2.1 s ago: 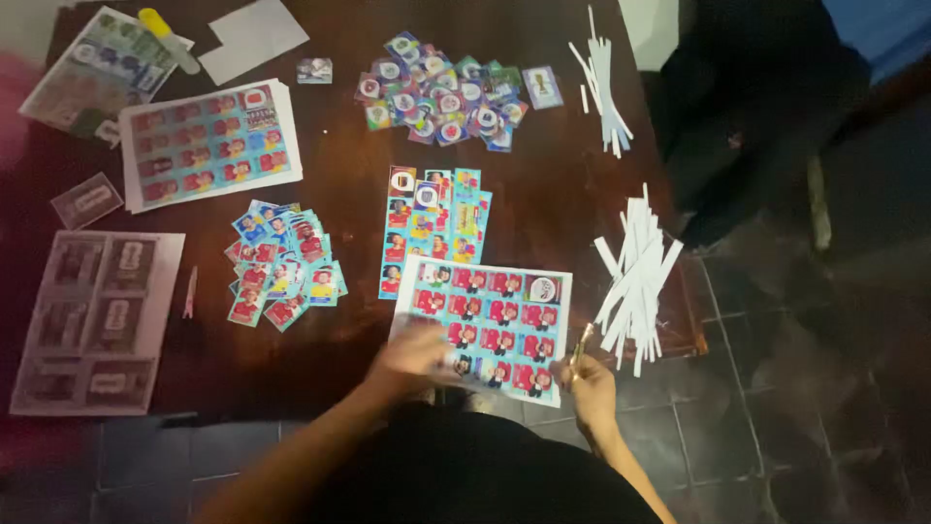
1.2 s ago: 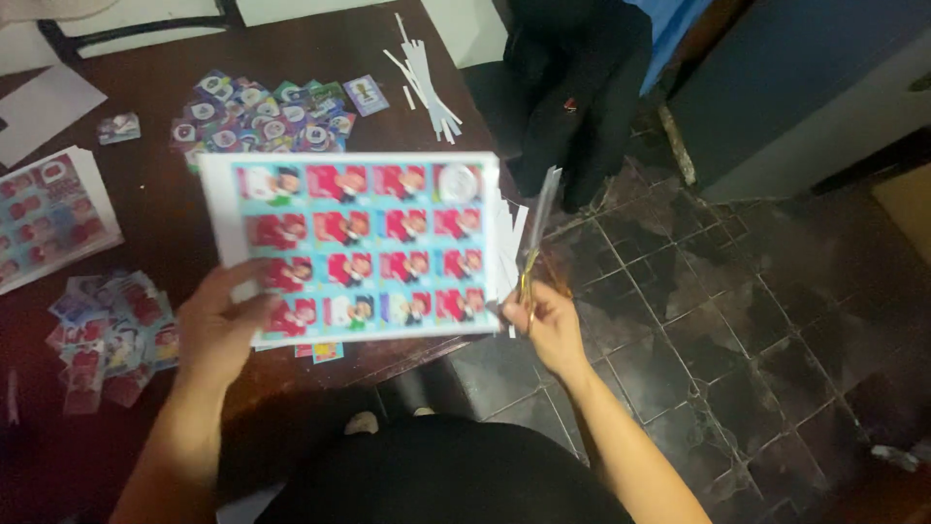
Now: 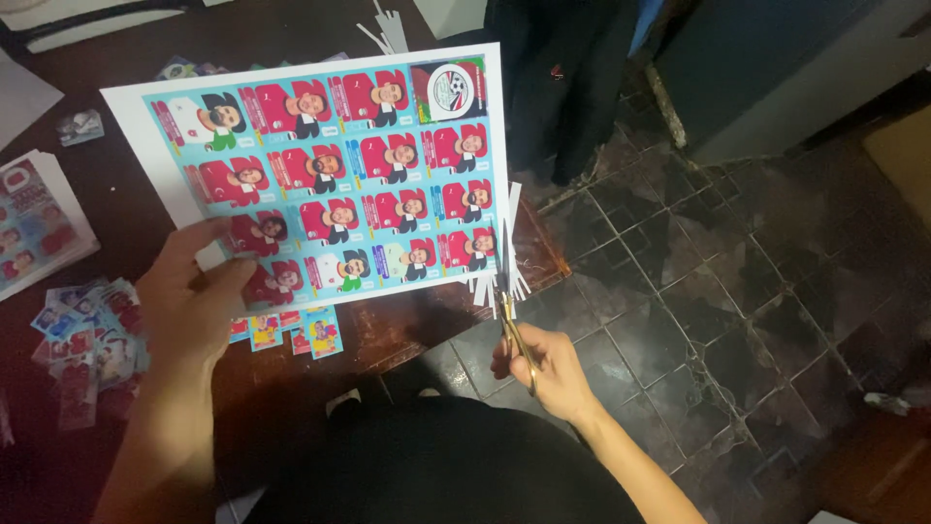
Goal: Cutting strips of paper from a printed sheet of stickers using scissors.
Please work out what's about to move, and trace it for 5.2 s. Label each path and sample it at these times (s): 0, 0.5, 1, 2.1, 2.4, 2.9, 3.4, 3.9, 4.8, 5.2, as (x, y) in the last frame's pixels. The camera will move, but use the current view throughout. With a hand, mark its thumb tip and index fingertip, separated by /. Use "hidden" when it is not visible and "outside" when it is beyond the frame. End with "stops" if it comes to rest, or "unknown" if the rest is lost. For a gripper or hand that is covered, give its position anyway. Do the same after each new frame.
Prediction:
printed sheet of red-shirted football player stickers: (332, 183) (330, 178) (328, 175) (329, 172) (328, 171) (327, 171) (332, 166) (327, 165) (328, 184) (341, 210)
gold-handled scissors: (508, 306) (512, 306) (515, 304) (517, 305) (516, 306) (518, 305) (520, 305) (518, 303) (509, 296) (503, 283)
right hand: (512, 363)/(504, 357) (514, 363)/(509, 358) (518, 366)/(510, 358) (521, 371)/(514, 361) (519, 372)/(514, 363) (523, 374)/(514, 362) (520, 374)/(516, 365) (510, 367)/(519, 369) (530, 360)/(516, 363) (510, 334)/(503, 342)

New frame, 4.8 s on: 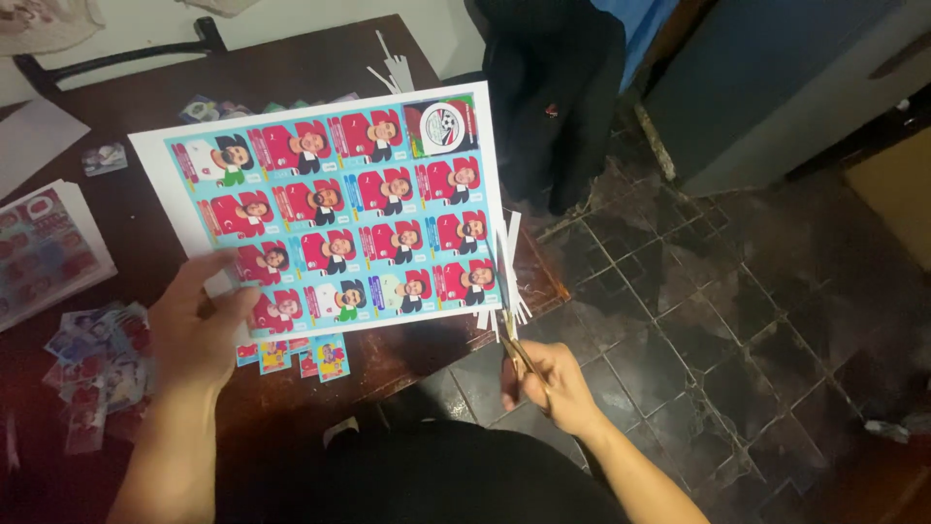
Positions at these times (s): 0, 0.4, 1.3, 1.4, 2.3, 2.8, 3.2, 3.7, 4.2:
printed sheet of red-shirted football player stickers: (335, 215) (346, 239) (345, 242) (343, 242) (359, 265) (358, 267) (362, 275) (367, 276) (380, 270)
gold-handled scissors: (508, 320) (501, 308) (503, 308) (503, 307) (503, 291) (502, 289) (505, 286) (508, 281) (502, 278)
left hand: (253, 293)/(235, 259) (255, 308)/(239, 269) (260, 308)/(245, 274) (261, 308)/(245, 274) (271, 320)/(263, 287) (268, 320)/(259, 288) (273, 326)/(263, 292) (280, 324)/(272, 291) (305, 315)/(298, 280)
right hand: (529, 383)/(515, 386) (509, 357)/(503, 366) (490, 358)/(497, 364) (489, 356)/(498, 366) (492, 339)/(489, 342) (487, 341)/(489, 345) (492, 335)/(485, 333) (494, 330)/(496, 334) (489, 309)/(493, 323)

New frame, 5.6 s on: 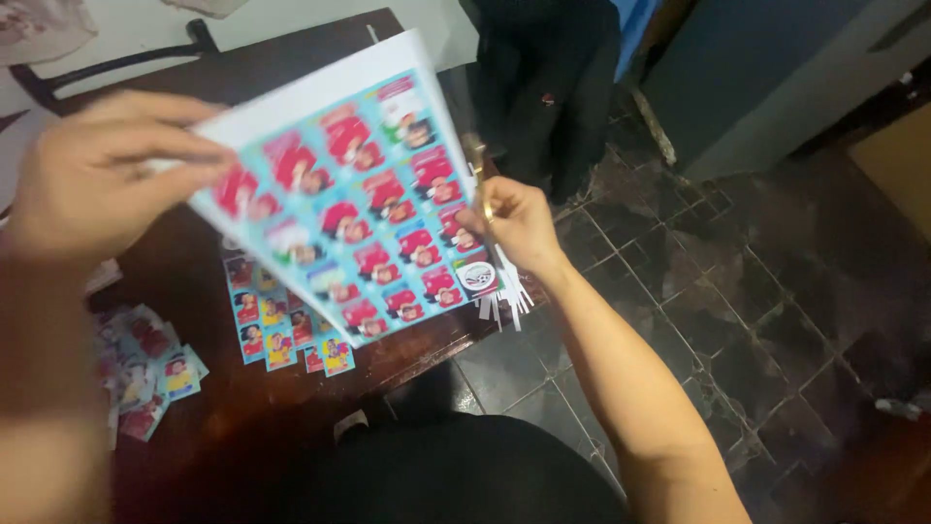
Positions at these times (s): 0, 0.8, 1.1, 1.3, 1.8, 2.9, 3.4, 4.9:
printed sheet of red-shirted football player stickers: (356, 201) (315, 160) (327, 164) (328, 166) (327, 166) (322, 162) (318, 168) (349, 219)
gold-handled scissors: (474, 163) (489, 319) (487, 319) (487, 316) (486, 315) (487, 318) (482, 315) (473, 306)
left hand: (209, 173)/(219, 153) (306, 252)/(293, 211) (319, 257)/(308, 216) (322, 258)/(309, 216) (322, 259)/(309, 218) (318, 257)/(306, 218) (313, 264)/(303, 223) (326, 292)/(317, 254)
right hand: (460, 220)/(473, 216) (494, 378)/(493, 374) (488, 380)/(489, 375) (488, 376)/(489, 373) (491, 376)/(490, 373) (485, 373)/(492, 378) (483, 373)/(492, 373) (466, 346)/(470, 355)

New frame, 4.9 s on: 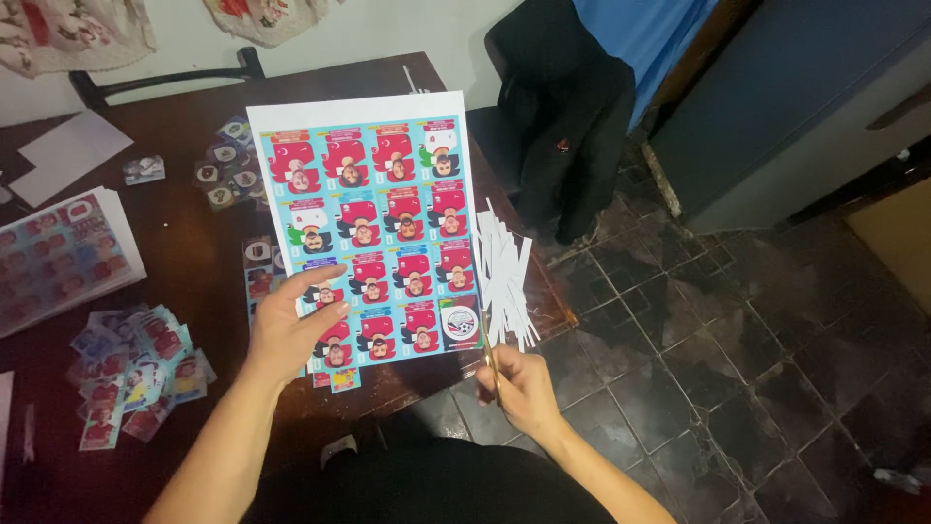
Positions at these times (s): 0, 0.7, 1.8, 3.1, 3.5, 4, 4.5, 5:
printed sheet of red-shirted football player stickers: (375, 240) (393, 264) (402, 281) (427, 305) (441, 309) (425, 291) (391, 275) (400, 247)
gold-handled scissors: (486, 332) (491, 314) (491, 310) (517, 284) (525, 285) (521, 260) (508, 206) (551, 204)
left hand: (348, 308)/(342, 271) (356, 331)/(356, 295) (359, 345)/(362, 312) (376, 358)/(382, 324) (396, 357)/(401, 327) (386, 334)/(391, 306) (322, 296)/(348, 279) (343, 308)/(343, 290)
right hand: (477, 371)/(480, 380) (482, 355)/(476, 353) (481, 344)/(475, 347) (500, 324)/(501, 338) (512, 314)/(502, 318) (508, 285)/(513, 298) (499, 258)/(515, 255) (523, 258)/(527, 248)

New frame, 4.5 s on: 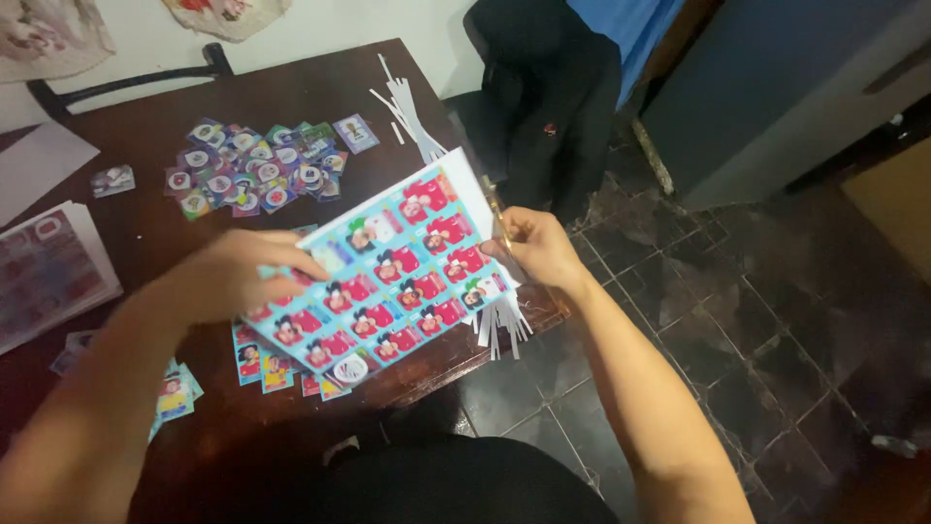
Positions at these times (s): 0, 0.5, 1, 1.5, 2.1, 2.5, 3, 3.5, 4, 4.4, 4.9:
printed sheet of red-shirted football player stickers: (371, 274) (379, 245) (358, 230) (364, 238) (366, 237) (365, 237) (359, 242) (358, 253) (375, 277) (371, 274) (368, 273)
gold-handled scissors: (490, 196) (534, 194) (503, 350) (507, 341) (509, 337) (508, 340) (505, 342) (503, 338) stops
left hand: (299, 298)/(325, 280) (323, 310)/(323, 290) (299, 294)/(293, 264) (303, 303)/(298, 272) (304, 304)/(299, 276) (299, 306)/(296, 277) (296, 306)/(291, 275) (293, 313)/(290, 282) (305, 331)/(306, 300) stops
right hand: (483, 251)/(500, 247) (507, 251)/(510, 241) (502, 394)/(502, 395) (507, 388)/(506, 391) (509, 390)/(508, 391) (507, 395)/(509, 396) (500, 397)/(507, 403) (520, 391)/(511, 399) (496, 377)/(496, 379) (493, 380)/(498, 384) (488, 372)/(496, 379)

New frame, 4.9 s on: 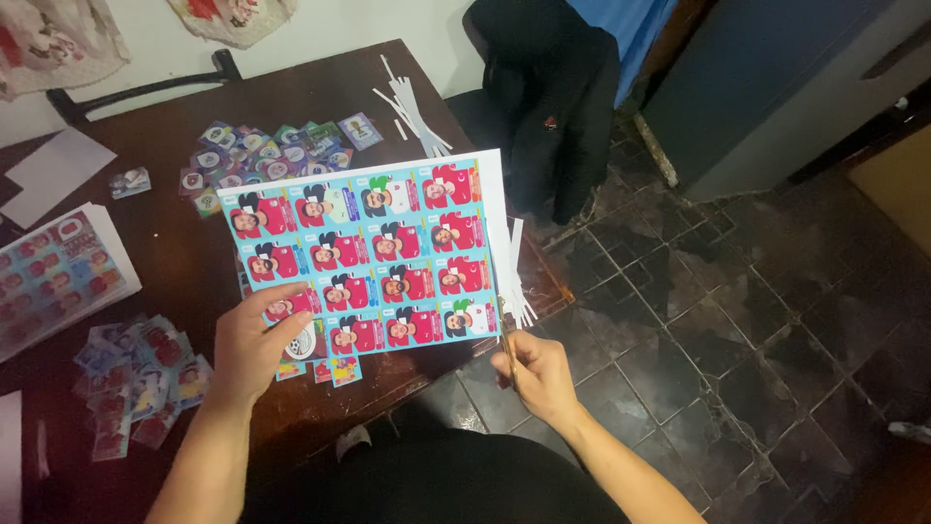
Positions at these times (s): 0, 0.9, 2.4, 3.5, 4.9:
printed sheet of red-shirted football player stickers: (371, 262) (389, 287) (398, 283) (409, 218) (363, 195)
gold-handled scissors: (503, 317) (510, 296) (520, 274) (536, 189) (495, 335)
left hand: (307, 317)/(305, 290) (319, 332)/(323, 304) (347, 314)/(348, 290) (372, 300)/(373, 281) (344, 288)/(338, 257)
right hand: (493, 356)/(500, 363) (502, 338)/(506, 346) (510, 300)/(515, 315) (502, 246)/(506, 238) (497, 393)/(499, 388)

